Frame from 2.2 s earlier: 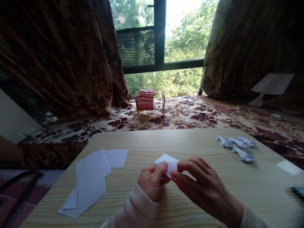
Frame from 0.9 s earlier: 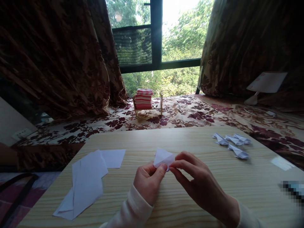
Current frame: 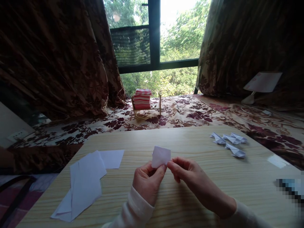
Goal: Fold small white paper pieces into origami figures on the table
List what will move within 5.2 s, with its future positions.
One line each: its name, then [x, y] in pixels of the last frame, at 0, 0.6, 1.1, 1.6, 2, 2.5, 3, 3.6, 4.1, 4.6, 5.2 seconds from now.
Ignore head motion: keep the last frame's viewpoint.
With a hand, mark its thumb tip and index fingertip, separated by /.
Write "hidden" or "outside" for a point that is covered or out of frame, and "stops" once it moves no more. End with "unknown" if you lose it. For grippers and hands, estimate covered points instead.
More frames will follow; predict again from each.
small white origami figure: [161, 156] [161, 160] [162, 160] [163, 161] [163, 160] [164, 149] [164, 159] [166, 165] [167, 161] [172, 163] [170, 165]
left hand: [169, 166]/[170, 164] [168, 166]/[169, 165] [169, 166]/[168, 164] [172, 169]/[169, 166] [172, 169]/[168, 165] [172, 158]/[170, 156] [167, 166]/[169, 169] [163, 163]/[162, 159] [163, 164]/[165, 162] [159, 166]/[168, 161] [155, 170]/[166, 163]
right hand: [167, 162]/[168, 171] [166, 164]/[166, 172] [166, 162]/[165, 169] outside outside [184, 158]/[183, 171] [167, 161]/[164, 168] [170, 161]/[170, 163] [176, 161]/[176, 161] [177, 162]/[177, 155] [177, 166]/[175, 161]

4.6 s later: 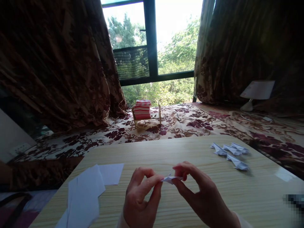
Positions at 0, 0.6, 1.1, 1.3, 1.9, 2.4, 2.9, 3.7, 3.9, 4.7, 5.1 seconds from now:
small white origami figure: [171, 180] [168, 183] [166, 181] [167, 182] [164, 184] [164, 188] [164, 196] [164, 198] [164, 198] [161, 196] [165, 189]
left hand: [158, 183]/[166, 178] [154, 187]/[165, 180] [156, 185]/[160, 173] [155, 187]/[161, 176] [160, 179]/[164, 184] [161, 180]/[164, 179] [161, 183]/[167, 193] [162, 184]/[166, 197] [163, 186]/[168, 198] [158, 178]/[161, 189] [160, 180]/[168, 189]
right hand: [176, 179]/[175, 171] [176, 183]/[173, 179] [180, 183]/[174, 184] [180, 185]/[174, 188] [172, 181]/[173, 175] [170, 182]/[171, 186] [170, 188]/[162, 185] [170, 189]/[164, 191] [170, 190]/[165, 193] [171, 191]/[164, 191] [170, 180]/[171, 193]

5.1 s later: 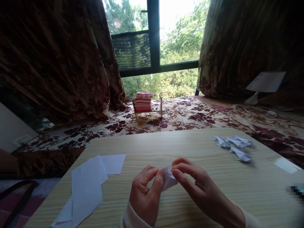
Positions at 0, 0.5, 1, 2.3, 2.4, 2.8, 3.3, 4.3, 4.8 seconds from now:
small white origami figure: [169, 179] [170, 181] [176, 183] [170, 171] [170, 170] [170, 169] [168, 168] [176, 174] [178, 172]
left hand: [164, 170]/[172, 178] [166, 174]/[169, 180] [171, 181]/[172, 190] [169, 175]/[168, 190] [168, 176]/[170, 190] [172, 179]/[175, 187] [169, 177]/[171, 185] [174, 179]/[175, 190] [174, 180]/[174, 191]
right hand: [174, 170]/[174, 183] [173, 172]/[178, 182] [177, 170]/[182, 182] [174, 176]/[171, 181] [175, 175]/[171, 180] [174, 174]/[171, 180] [176, 170]/[173, 163] [176, 171]/[178, 172] [175, 177]/[177, 180]

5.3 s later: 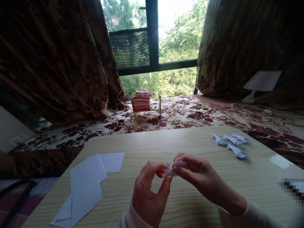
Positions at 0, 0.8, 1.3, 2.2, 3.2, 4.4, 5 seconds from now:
small white origami figure: [175, 168] [175, 178] [162, 157] [167, 159] [170, 165] [169, 170] [271, 150]
left hand: [166, 177]/[168, 171] [171, 179]/[171, 186] [161, 163]/[157, 165] [171, 169]/[170, 181] [173, 174]/[173, 186] [162, 169]/[163, 179] [165, 170]/[164, 167]
right hand: [173, 168]/[175, 174] [172, 172]/[174, 179] [173, 161]/[171, 167] [170, 165]/[168, 167] [177, 155]/[176, 170] [176, 169]/[180, 178] [281, 150]/[276, 152]

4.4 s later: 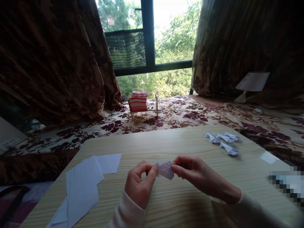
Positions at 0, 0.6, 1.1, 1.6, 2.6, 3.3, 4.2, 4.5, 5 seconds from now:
small white origami figure: [165, 170] [261, 147] [249, 150] hidden hidden hidden hidden hidden hidden
rectangular white paper piece: [83, 187] [83, 187] [83, 187] [83, 187] [83, 187] [83, 187] [74, 201] [78, 192] [76, 191]
left hand: [158, 168]/[159, 178] [161, 169]/[160, 166] [160, 172]/[161, 170] [155, 170]/[159, 168] [79, 204]/[78, 181] [79, 205]/[84, 178] [95, 182]/[84, 183] [91, 185]/[84, 187] [84, 190]/[83, 193]
right hand: [171, 168]/[175, 177] [267, 147]/[263, 149] [250, 148]/[250, 149] [229, 144]/[232, 152] [157, 180]/[158, 188] [158, 181]/[159, 188] [158, 180]/[158, 187] stops

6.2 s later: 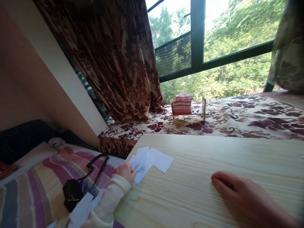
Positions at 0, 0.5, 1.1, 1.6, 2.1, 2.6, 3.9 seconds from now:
rectangular white paper piece: [137, 168] [191, 150] [221, 178] [218, 174] [212, 165] [224, 176] [233, 174]
left hand: [132, 169]/[132, 173] [189, 148]/[189, 150] [217, 164]/[220, 169] [215, 164]/[221, 166] [207, 157]/[209, 158] [217, 169]/[226, 163] [219, 169]/[220, 175]
right hand: [213, 179]/[216, 184] [217, 163]/[206, 155] [225, 166]/[216, 165] [228, 170]/[216, 170] [227, 162]/[220, 164] [233, 171]/[231, 175] [235, 163]/[234, 162]

